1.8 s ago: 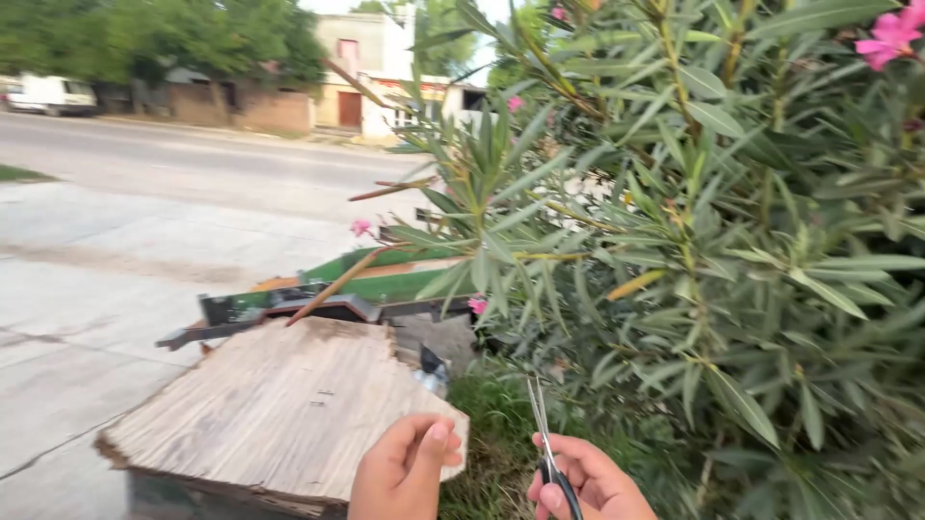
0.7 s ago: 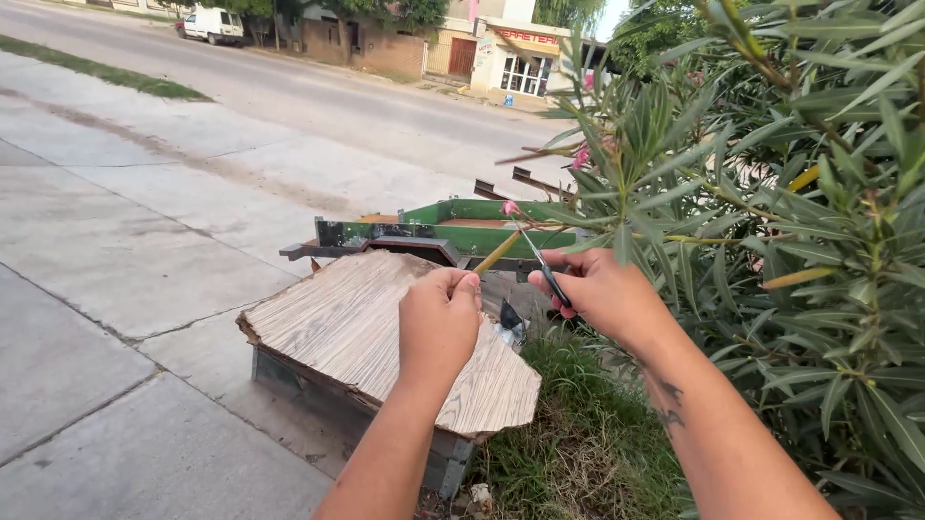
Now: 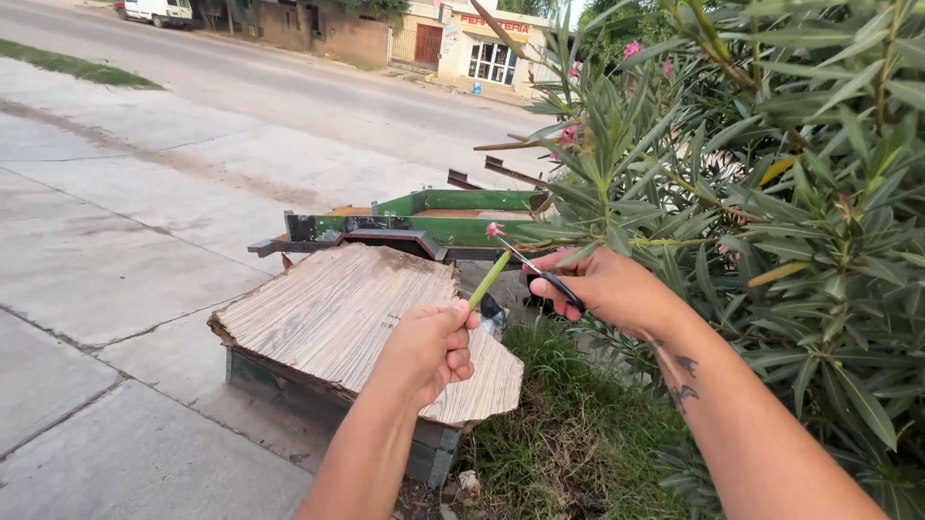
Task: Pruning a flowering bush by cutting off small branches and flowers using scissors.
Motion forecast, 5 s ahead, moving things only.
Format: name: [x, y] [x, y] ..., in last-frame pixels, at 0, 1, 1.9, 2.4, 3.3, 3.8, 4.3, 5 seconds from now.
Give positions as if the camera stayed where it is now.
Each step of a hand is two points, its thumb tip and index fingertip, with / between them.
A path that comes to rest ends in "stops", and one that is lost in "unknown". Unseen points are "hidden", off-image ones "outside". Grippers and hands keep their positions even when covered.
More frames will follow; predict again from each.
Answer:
black-handled scissors: [541, 274] [549, 480] outside outside outside outside outside outside
long green-brown seed pod: [488, 279] [503, 423] [566, 507] outside outside outside outside outside
left hand: [465, 304]/[476, 323] [491, 414]/[463, 433] [558, 485]/outside [650, 510]/outside outside outside outside outside
right hand: [537, 286]/[534, 267] [535, 499]/[525, 487] outside outside outside outside outside outside

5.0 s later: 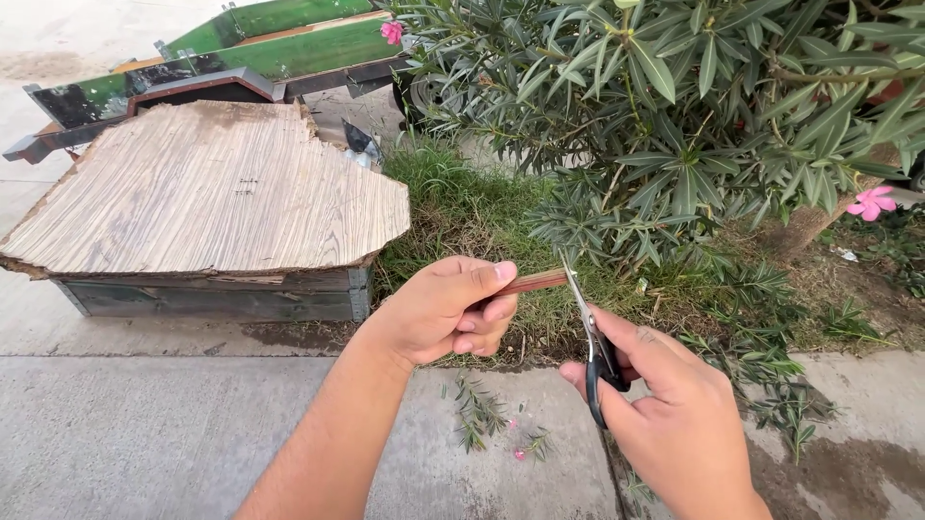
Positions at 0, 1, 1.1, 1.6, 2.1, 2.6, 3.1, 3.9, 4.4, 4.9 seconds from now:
black-handled scissors: [593, 344] [589, 340] [582, 338] [587, 341] [629, 332] [744, 294] [628, 241] [401, 232] [388, 221] [370, 164]
long green-brown seed pod: [533, 282] [525, 249] [532, 242] [551, 256] hidden hidden hidden hidden hidden hidden
left hand: [513, 268]/[486, 321] [499, 256]/[495, 301] [511, 260]/[513, 290] [531, 279]/[542, 292] [546, 288]/[535, 247] [686, 368]/[684, 320] [572, 292]/[583, 249] [334, 360]/[406, 290] outside/[16, 195] outside
right hand: [575, 373]/[589, 313] [583, 351]/[571, 316] [575, 347]/[567, 319] [578, 353]/[569, 329] [610, 346]/[606, 335] [756, 298]/[725, 265] [657, 259]/[619, 222] [385, 237]/[390, 210] [382, 220]/[373, 228] [367, 160]/[367, 173]

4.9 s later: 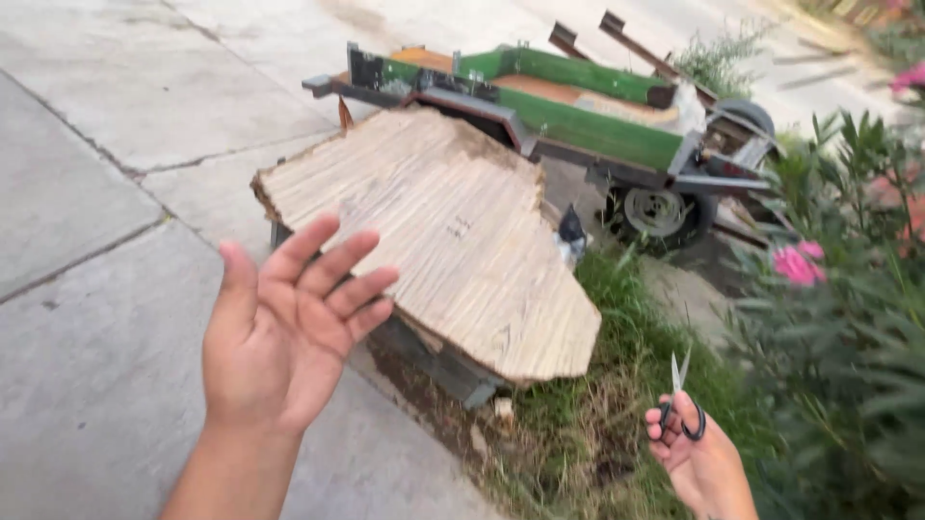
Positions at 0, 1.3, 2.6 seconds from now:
black-handled scissors: [678, 397] [739, 375] [785, 320]
left hand: [227, 246]/[334, 222] [449, 97]/[469, 112] [477, 97]/[498, 112]
right hand: [680, 394]/[663, 400] [735, 352]/[735, 372] [802, 311]/[776, 316]

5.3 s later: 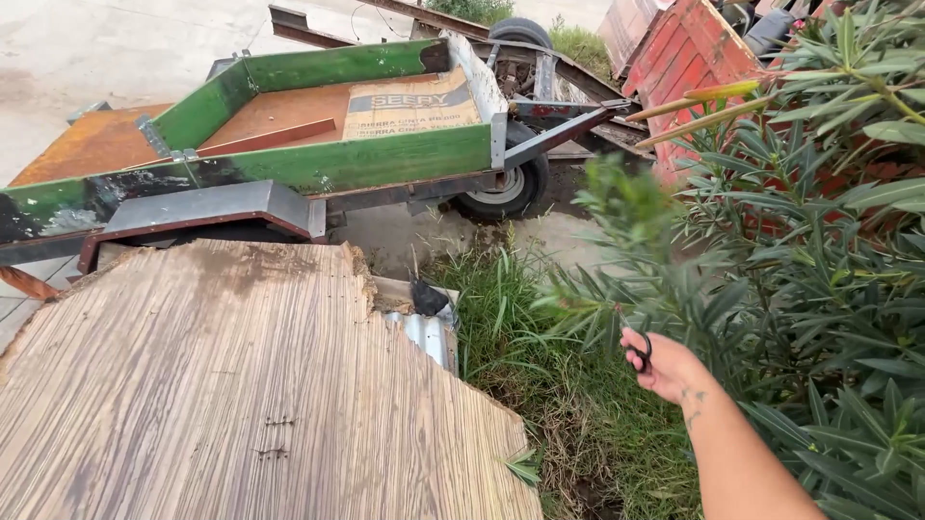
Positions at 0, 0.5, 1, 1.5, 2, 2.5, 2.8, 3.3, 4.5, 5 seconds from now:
black-handled scissors: [634, 345] [610, 403] [618, 436] [607, 452] outside outside outside outside hidden hidden
small green leafy sprig: [571, 311] [571, 311] [549, 414] [514, 441] hidden hidden hidden hidden hidden hidden
right hand: [624, 331]/[619, 344] [599, 407]/[599, 414] [599, 427]/[605, 437] [596, 450]/[585, 450] outside outside outside outside unknown

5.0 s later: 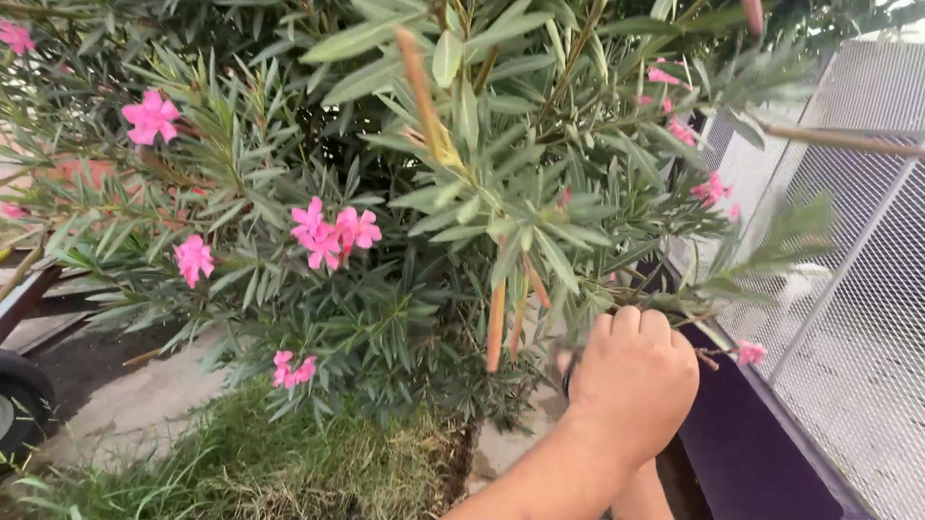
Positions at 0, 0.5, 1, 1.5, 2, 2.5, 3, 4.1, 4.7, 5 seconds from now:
black-handled scissors: hidden hidden [604, 311] [606, 255] [581, 232] [560, 213] [564, 352] [345, 239] [412, 256] [525, 234]
twig with a pink flower: [718, 352] [696, 376] [830, 378] [758, 471] hidden hidden hidden hidden hidden hidden
green leafy shoot: [759, 257] [759, 257] [759, 257] [759, 257] [660, 148] [719, 177] hidden hidden hidden hidden
leafy sprig with orange seed pods: [499, 217] [499, 217] [499, 217] [499, 217] [499, 217] [499, 217] [499, 217] [260, 350] hidden hidden
left hand: [662, 355]/[662, 359] [650, 370]/[648, 384] [764, 397]/[752, 414] [622, 302]/[610, 284] [628, 227]/[618, 174] [667, 210]/[668, 218] [523, 219]/[490, 170] [245, 287]/[240, 310] [263, 230]/[254, 220] [328, 178]/[333, 170]

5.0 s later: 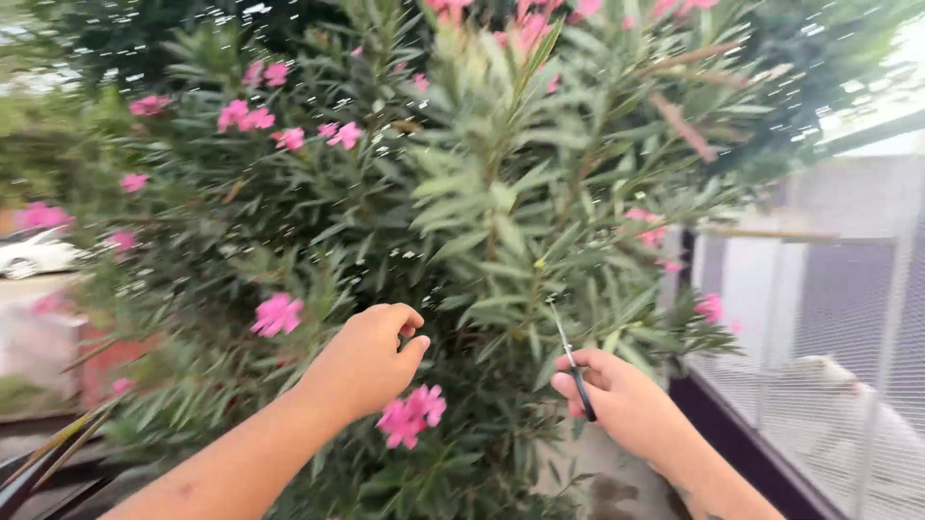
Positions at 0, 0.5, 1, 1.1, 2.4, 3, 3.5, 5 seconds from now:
black-handled scissors: [574, 368] [696, 314] hidden hidden [746, 241] [721, 202] [677, 182] [726, 296]
long brown seed pod: [769, 234] [769, 234] [763, 179] [753, 153] hidden hidden hidden hidden
leafy branch with pods and pink flowers: hidden [691, 80] [691, 80] [691, 80] [691, 80] [734, 88] [695, 77] hidden
left hand: [421, 338]/[418, 330] [633, 262]/[633, 256] [691, 206]/[684, 200] [694, 189]/[678, 191] [672, 137]/[651, 120] [694, 152]/[674, 151] [650, 140]/[638, 145] [703, 194]/[678, 194]
right hand: [559, 379]/[556, 375] [674, 325]/[691, 334] [642, 235]/[655, 238] [640, 225]/[654, 230] [732, 260]/[746, 261] [713, 220]/[712, 211] [673, 195]/[685, 200] [716, 314]/[742, 305]

